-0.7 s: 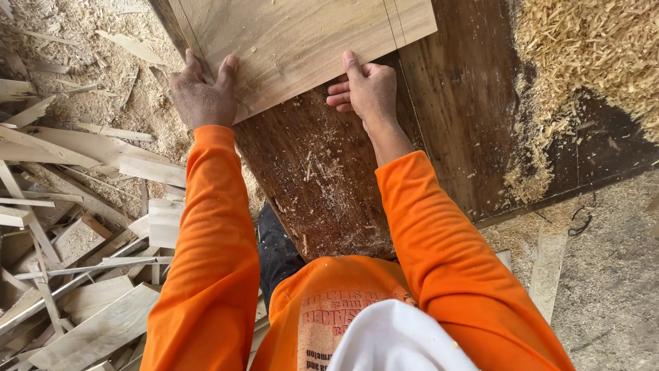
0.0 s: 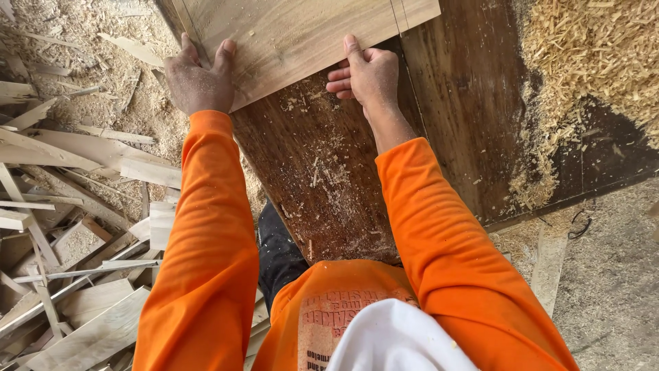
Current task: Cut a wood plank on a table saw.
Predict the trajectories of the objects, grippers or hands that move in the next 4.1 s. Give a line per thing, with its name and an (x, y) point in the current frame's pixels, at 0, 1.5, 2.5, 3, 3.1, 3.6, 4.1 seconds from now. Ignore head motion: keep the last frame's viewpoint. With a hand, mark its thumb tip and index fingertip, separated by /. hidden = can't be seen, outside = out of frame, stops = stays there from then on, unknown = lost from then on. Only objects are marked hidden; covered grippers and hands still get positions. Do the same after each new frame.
wide light wood plank: (293, 36) outside (278, 198) (302, 251) (301, 234) (496, 330) (411, 327)
narrow wood offcut strip: hidden outside (476, 139) (454, 190) hidden hidden hidden
left hand: (236, 44)/(183, 38) (240, 45)/(188, 36) (240, 265)/(240, 255) (288, 302)/(285, 286) (292, 295)/(293, 282) (435, 357)/(428, 343) (507, 330)/(486, 290)
right hand: (350, 35)/(342, 62) (356, 34)/(349, 45) (483, 188)/(500, 189) (387, 246)/(360, 225) (381, 285)/(351, 245) outside/(469, 357) (407, 332)/(407, 333)

